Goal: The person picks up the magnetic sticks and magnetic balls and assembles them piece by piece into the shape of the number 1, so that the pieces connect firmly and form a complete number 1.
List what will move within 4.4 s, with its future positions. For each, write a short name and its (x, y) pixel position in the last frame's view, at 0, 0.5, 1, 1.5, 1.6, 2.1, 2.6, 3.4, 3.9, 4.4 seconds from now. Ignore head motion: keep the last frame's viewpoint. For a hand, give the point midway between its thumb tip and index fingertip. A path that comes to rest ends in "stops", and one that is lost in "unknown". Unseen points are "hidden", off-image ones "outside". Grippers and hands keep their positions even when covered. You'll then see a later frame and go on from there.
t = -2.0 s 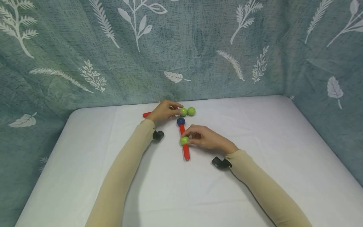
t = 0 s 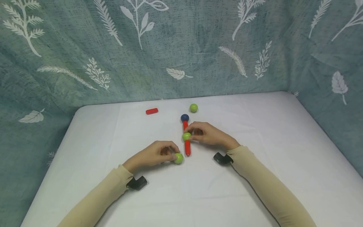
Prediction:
green magnetic ball: (178, 158) (183, 162) (188, 160) stops
left hand: (182, 155) (187, 160) (190, 159) (190, 159) (190, 159) stops
right hand: (191, 136) (191, 135) (191, 135) (191, 136) (191, 135) (191, 136) (191, 135) (199, 111) (199, 107) (198, 106)

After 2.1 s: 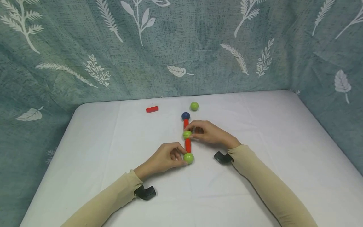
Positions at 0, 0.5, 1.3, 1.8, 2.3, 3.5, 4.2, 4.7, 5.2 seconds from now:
red magnetic stick: (152, 109) (152, 109) (152, 109) (152, 109) (152, 109) (152, 109) (153, 109) (152, 110) (153, 121)
left hand: (190, 158) (190, 157) (192, 156) (191, 155) (191, 155) (186, 147) (158, 107) (157, 110) (160, 123)
right hand: (191, 134) (191, 134) (200, 110) (199, 105) (199, 104) (194, 126) (190, 135) stops

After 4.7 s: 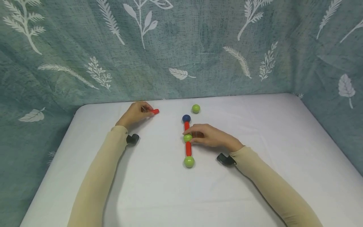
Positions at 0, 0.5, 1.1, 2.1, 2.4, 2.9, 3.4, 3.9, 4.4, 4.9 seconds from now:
red magnetic stick: (154, 112) (154, 124) (156, 134) (185, 177) (188, 177) (188, 177) (189, 174) stops
left hand: (158, 112) (161, 126) (165, 136) (191, 176) (194, 177) (195, 177) stops

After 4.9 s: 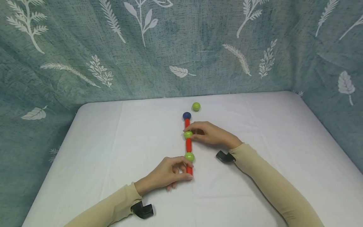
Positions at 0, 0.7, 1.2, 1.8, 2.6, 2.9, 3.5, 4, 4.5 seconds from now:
magnetic stick-and-ball chain with blue tip: (188, 134) (187, 133) (188, 134) (188, 134) (188, 134) (188, 134) (187, 134) (187, 132) (184, 119)
green magnetic ball: (189, 157) (189, 157) (189, 157) (189, 157) (189, 157) (189, 157) (189, 157) (189, 154) (186, 139)
red magnetic stick: (189, 170) (189, 169) (188, 168) (189, 171) (189, 171) (189, 171) (188, 171) (188, 168) (186, 150)
left hand: (196, 171) (195, 168) (194, 166) (187, 144) (192, 141) (192, 141) (195, 154) (194, 153) (191, 138)
right hand: (191, 135) (191, 134) (192, 131) (197, 126) (203, 118) (204, 109) (200, 106) stops

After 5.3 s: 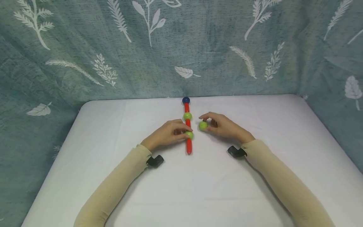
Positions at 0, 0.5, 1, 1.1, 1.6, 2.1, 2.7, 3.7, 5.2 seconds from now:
green magnetic ball: (203, 126) (206, 138) (204, 147) (204, 148) (200, 156) (198, 158) (193, 158) stops
right hand: (206, 124) (208, 138) (206, 146) (206, 148) (201, 157) (201, 158) (197, 157) (194, 158) (194, 156)

